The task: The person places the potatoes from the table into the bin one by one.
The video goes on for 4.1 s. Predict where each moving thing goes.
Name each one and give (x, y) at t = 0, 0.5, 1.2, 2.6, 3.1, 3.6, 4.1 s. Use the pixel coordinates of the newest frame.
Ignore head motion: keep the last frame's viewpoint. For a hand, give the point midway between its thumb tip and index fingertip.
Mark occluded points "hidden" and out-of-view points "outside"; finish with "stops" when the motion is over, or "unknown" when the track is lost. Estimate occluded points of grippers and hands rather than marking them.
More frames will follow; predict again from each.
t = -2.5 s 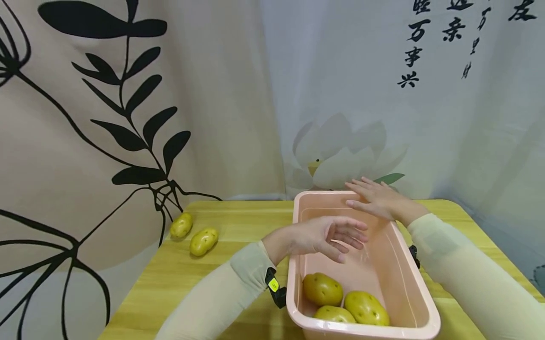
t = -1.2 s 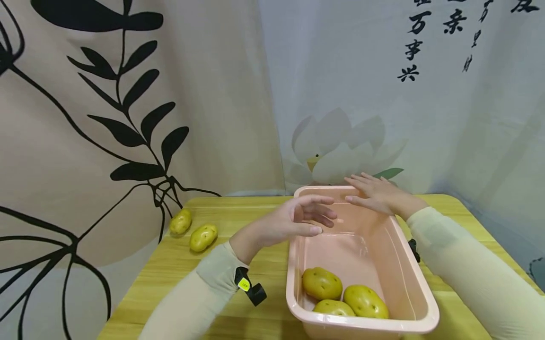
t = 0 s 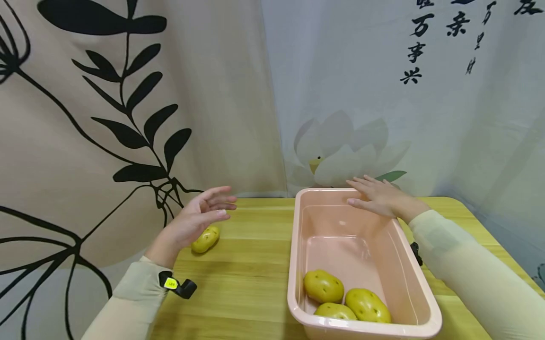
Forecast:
left hand: (225, 200) (210, 203) (204, 218) (217, 232) stops

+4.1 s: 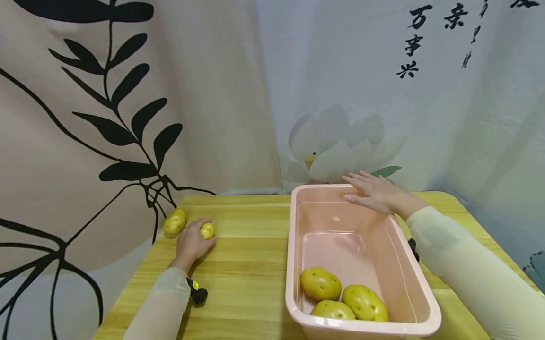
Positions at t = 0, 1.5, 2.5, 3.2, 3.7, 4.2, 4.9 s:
yellow potato: (204, 232) (232, 238) (234, 238) (242, 231) (247, 224) (253, 220) (259, 212)
left hand: (208, 229) (236, 234) (238, 235) (247, 227) (250, 214) (257, 208) (263, 197)

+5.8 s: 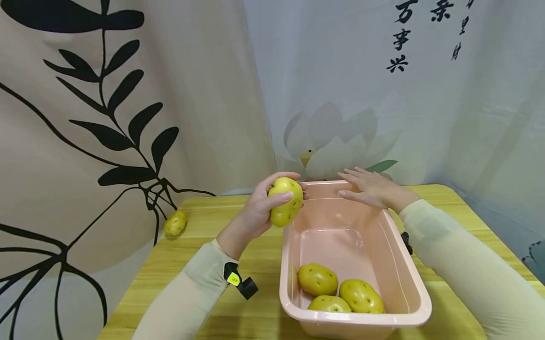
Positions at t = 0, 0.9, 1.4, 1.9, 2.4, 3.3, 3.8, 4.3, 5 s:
yellow potato: (285, 201) (311, 206) (321, 211) (328, 225) (332, 232) (332, 248) (334, 255) (348, 266) (348, 266)
left hand: (292, 187) (322, 194) (335, 201) (342, 219) (346, 229) (344, 248) (342, 247) (345, 241) (346, 237)

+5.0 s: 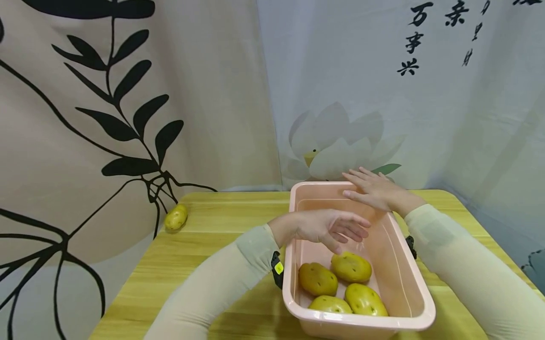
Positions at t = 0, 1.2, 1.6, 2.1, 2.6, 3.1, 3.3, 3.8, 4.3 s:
left hand: (352, 238) (351, 232) (340, 218) (297, 191) (254, 186) (238, 190) (232, 191) (217, 200) (204, 206)

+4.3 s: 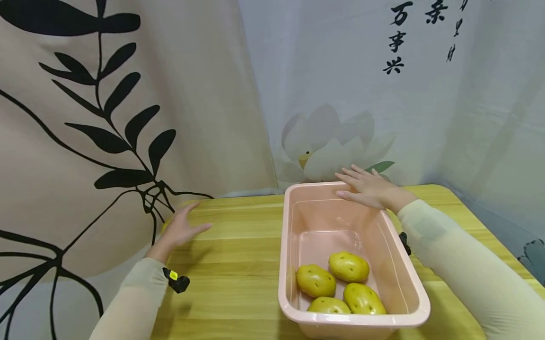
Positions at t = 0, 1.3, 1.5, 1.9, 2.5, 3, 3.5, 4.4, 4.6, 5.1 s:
yellow potato: hidden (180, 222) (181, 221) (182, 222) (189, 222) (191, 224) (193, 225) (201, 228) (202, 230) (214, 238)
left hand: (199, 213) (183, 219) (183, 219) (186, 220) (193, 220) (195, 222) (196, 220) (205, 223) (207, 225) (220, 234)

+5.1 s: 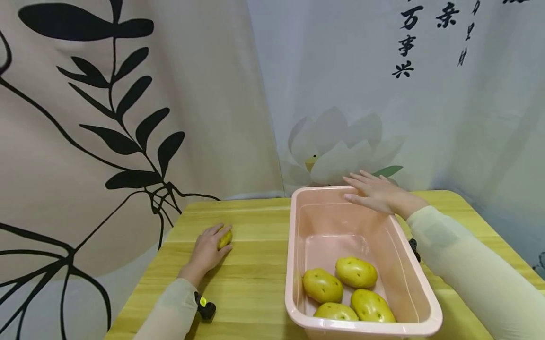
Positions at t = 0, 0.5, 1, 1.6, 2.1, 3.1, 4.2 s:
yellow potato: (221, 240) (233, 249) (240, 258) (239, 254) (241, 253) (252, 245) (263, 225)
left hand: (227, 236) (240, 246) (247, 255) (247, 252) (248, 251) (259, 240) (273, 221)

